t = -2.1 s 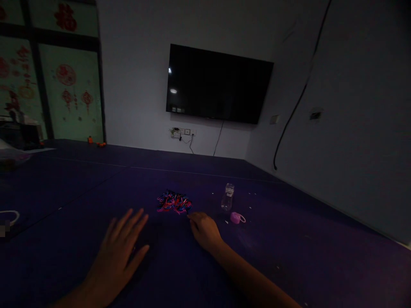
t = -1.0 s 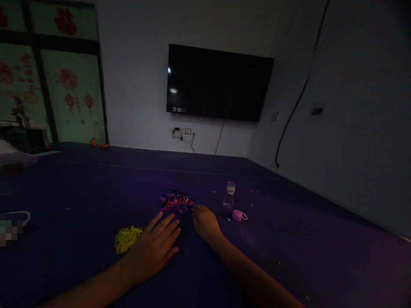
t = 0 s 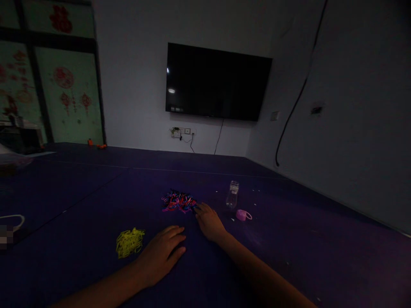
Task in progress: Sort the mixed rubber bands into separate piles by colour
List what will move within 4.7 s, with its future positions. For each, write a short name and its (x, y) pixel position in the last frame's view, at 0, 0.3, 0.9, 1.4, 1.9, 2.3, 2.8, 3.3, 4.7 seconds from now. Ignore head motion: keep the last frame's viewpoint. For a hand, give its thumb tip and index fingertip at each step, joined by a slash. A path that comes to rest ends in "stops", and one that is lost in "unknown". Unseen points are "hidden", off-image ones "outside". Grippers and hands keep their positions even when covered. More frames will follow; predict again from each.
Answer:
left hand: (183, 248)/(188, 241) (178, 244)/(184, 235) (181, 251)/(187, 245) (180, 248)/(188, 245) (182, 250)/(188, 250) (181, 249)/(188, 249) (180, 250)/(180, 257) (180, 249)/(190, 242) (175, 245)/(185, 231)
right hand: (197, 216)/(192, 210) (199, 215)/(193, 209) (191, 223)/(185, 228) (197, 214)/(191, 214) (199, 216)/(194, 213) (198, 217)/(194, 221) (192, 224)/(185, 228) (196, 214)/(190, 209) (186, 229)/(178, 235)

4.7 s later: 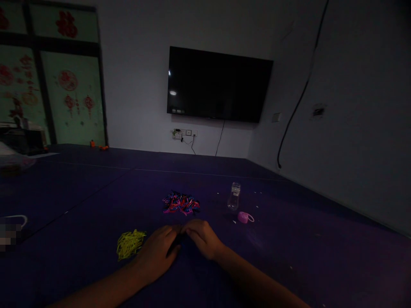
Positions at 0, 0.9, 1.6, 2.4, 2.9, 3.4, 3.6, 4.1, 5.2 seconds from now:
blue rubber band: hidden hidden hidden hidden (200, 210) (201, 210) (203, 211) (181, 239) hidden
left hand: (176, 246)/(186, 232) (180, 250)/(191, 241) (182, 252)/(187, 251) (181, 252)/(184, 255) (182, 252)/(188, 255) (182, 254)/(190, 254) (182, 253)/(190, 253) (168, 241)/(178, 240) (184, 265)/(194, 248)
right hand: (187, 231)/(179, 236) (195, 218)/(190, 214) (197, 216)/(191, 210) (198, 215)/(193, 210) (201, 209)/(196, 213) (203, 211)/(198, 209) (205, 210)/(200, 209) (187, 236)/(178, 238) (200, 216)/(191, 215)

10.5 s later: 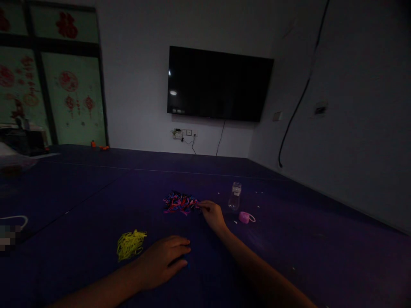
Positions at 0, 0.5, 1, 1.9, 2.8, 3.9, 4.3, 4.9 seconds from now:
right hand: (204, 209)/(195, 206) (204, 209)/(199, 207) (206, 208)/(200, 203) (205, 220)/(204, 214) (200, 212)/(192, 211) (197, 214)/(192, 210) (199, 211)/(193, 208) (195, 215)/(191, 217)

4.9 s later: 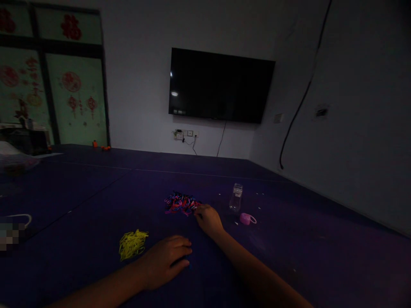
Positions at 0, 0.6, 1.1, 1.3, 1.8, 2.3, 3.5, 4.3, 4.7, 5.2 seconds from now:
blue rubber band: hidden hidden hidden hidden hidden hidden hidden (195, 209) (183, 233) hidden
left hand: (187, 265)/(197, 256) (187, 265)/(197, 256) (187, 264)/(197, 256) (187, 264)/(197, 256) (187, 264)/(197, 256) (187, 264)/(197, 256) (187, 264)/(197, 256) (186, 264)/(196, 256) (179, 241)/(180, 251) (187, 266)/(196, 244)
right hand: (196, 215)/(192, 217) (203, 210)/(195, 206) (204, 209)/(197, 208) (203, 210)/(197, 208) (204, 208)/(197, 207) (206, 213)/(194, 210) (198, 215)/(195, 213) (197, 211)/(192, 211) (182, 233)/(182, 232) (191, 213)/(188, 218)

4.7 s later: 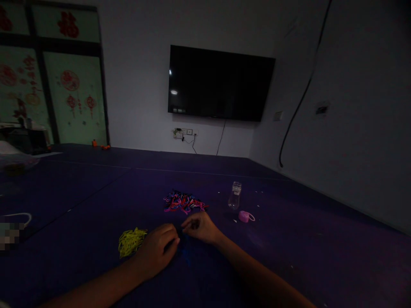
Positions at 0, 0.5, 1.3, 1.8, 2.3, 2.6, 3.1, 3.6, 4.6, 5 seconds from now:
left hand: (178, 239)/(179, 249) (186, 263)/(195, 242) (189, 265)/(197, 253) (188, 264)/(197, 252) (187, 263)/(196, 253) (187, 263)/(196, 253) (186, 259)/(195, 246) (179, 237)/(181, 221) (177, 237)/(180, 240) (176, 238)/(179, 241)
right hand: (181, 231)/(181, 229) (190, 211)/(187, 216) (191, 216)/(184, 210) (190, 216)/(187, 209) (190, 217)/(188, 210) (190, 216)/(189, 210) (193, 215)/(188, 206) (191, 216)/(182, 207) (181, 238)/(181, 243) (182, 239)/(180, 242)

